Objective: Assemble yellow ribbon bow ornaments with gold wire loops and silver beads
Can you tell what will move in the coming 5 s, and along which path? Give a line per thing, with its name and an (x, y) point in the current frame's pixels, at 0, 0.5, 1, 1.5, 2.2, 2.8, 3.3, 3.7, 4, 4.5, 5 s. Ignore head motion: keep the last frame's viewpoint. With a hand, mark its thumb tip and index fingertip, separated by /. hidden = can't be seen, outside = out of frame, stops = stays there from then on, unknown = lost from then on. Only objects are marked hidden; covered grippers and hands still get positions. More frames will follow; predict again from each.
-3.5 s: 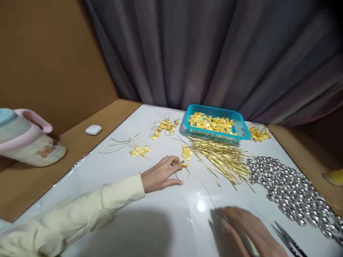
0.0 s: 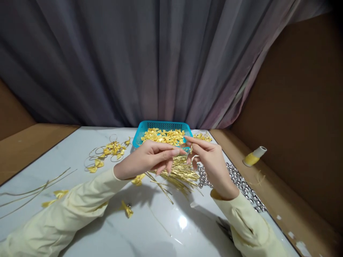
gold wire: (188, 149) (181, 151) (179, 156) (174, 163) (178, 163) (180, 168) (178, 169) (169, 152) (170, 154) (171, 158) (173, 162)
left hand: (178, 153)/(187, 154) (179, 152)/(180, 150) (181, 166)/(179, 165) (178, 174)/(177, 177) (175, 168)/(178, 168) (176, 168)/(177, 171) (177, 167)/(174, 177) (165, 142)/(165, 151) (175, 165)/(184, 169) (170, 158)/(176, 163) (178, 166)/(179, 175)
right hand: (191, 145)/(185, 138) (188, 152)/(180, 139) (186, 157)/(176, 145) (183, 169)/(170, 165) (187, 164)/(179, 162) (192, 162)/(176, 159) (187, 166)/(176, 158) (179, 169)/(176, 165) (166, 191)/(165, 193) (178, 186)/(170, 187) (183, 168)/(170, 161)

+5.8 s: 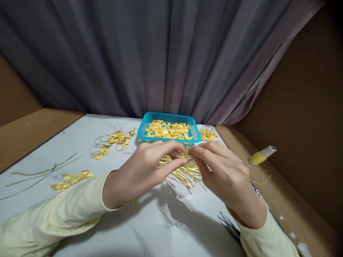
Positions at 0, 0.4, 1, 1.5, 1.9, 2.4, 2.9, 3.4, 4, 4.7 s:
gold wire: (186, 151) (187, 151) (187, 149) (186, 149) (187, 147) (192, 143) (193, 148) (191, 152) (188, 153) (189, 156)
left hand: (186, 161)/(187, 156) (184, 159)/(187, 158) (183, 158)/(187, 158) (184, 152)/(187, 148) (188, 144)/(187, 143) (191, 154)/(193, 160) (184, 150)/(190, 149) (188, 155)/(191, 166) (188, 159)/(189, 170) (189, 159)/(187, 173)
right hand: (198, 158)/(188, 155) (195, 157)/(189, 159) (193, 154)/(189, 151) (186, 153)/(180, 156) (179, 147)/(159, 161) (188, 144)/(187, 140) (202, 147)/(193, 138) (197, 153)/(190, 145) (191, 158)/(184, 146) (193, 156)/(187, 148)

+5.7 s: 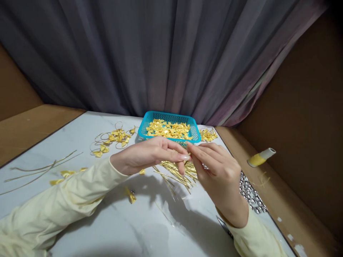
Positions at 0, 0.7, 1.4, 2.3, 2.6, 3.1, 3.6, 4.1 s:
gold wire: (189, 157) (188, 157) (183, 153) (182, 155) stops
left hand: (188, 160)/(187, 172) (190, 155)/(185, 169) (188, 150)/(182, 168) (185, 153)/(180, 164) (186, 156)/(178, 172) (186, 154)/(175, 165) (187, 153)/(185, 167) (186, 153)/(186, 163)
right hand: (192, 154)/(186, 147) (192, 156)/(186, 146) (194, 156)/(187, 147) (189, 159)/(185, 152) (189, 159)/(186, 155) (188, 160)/(185, 152) (191, 159)/(189, 152) (192, 160)/(189, 153)

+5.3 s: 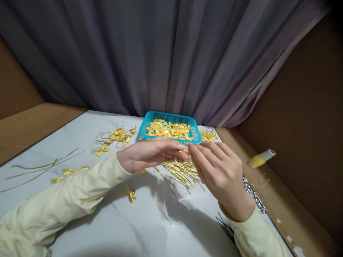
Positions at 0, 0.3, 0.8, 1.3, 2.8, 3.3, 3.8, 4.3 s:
gold wire: (181, 153) (183, 152) (185, 160) (183, 179) (191, 169) (184, 161) (181, 162) (179, 214)
left hand: (186, 148)/(187, 155) (187, 148)/(189, 159) (186, 157)/(186, 167) (186, 178)/(183, 186) (188, 163)/(188, 173) (184, 149)/(183, 154) (183, 149)/(178, 155) (175, 184)/(174, 194)
right hand: (194, 156)/(190, 147) (192, 156)/(189, 149) (190, 161)/(185, 160) (189, 179)/(184, 182) (201, 162)/(190, 155) (193, 153)/(186, 145) (199, 157)/(186, 149) (195, 196)/(183, 197)

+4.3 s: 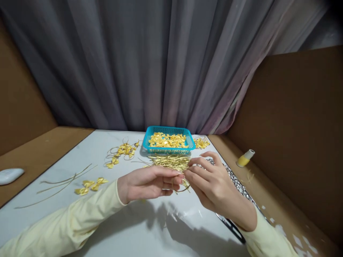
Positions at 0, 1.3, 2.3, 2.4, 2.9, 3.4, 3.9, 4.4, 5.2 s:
yellow ribbon bow with silver bead: hidden (154, 216) (174, 220) (176, 215) (180, 225) (181, 233) (183, 227) (181, 230) (180, 225)
gold wire: (183, 187) (170, 236) (184, 246) (185, 244) (188, 246) (188, 256) (187, 256) (184, 256) (182, 251)
left hand: (179, 172)/(179, 177) (153, 217)/(147, 228) (183, 212)/(168, 231) (182, 209)/(169, 231) (184, 221)/(173, 240) (184, 235)/(173, 250) (181, 232)/(171, 249) (179, 234)/(169, 250) (181, 231)/(168, 247)
right hand: (191, 176)/(185, 179) (170, 234)/(168, 233) (184, 231)/(181, 233) (184, 228)/(183, 232) (187, 227)/(187, 234) (191, 231)/(184, 237) (195, 230)/(190, 222) (189, 234)/(186, 231) (193, 221)/(189, 226)

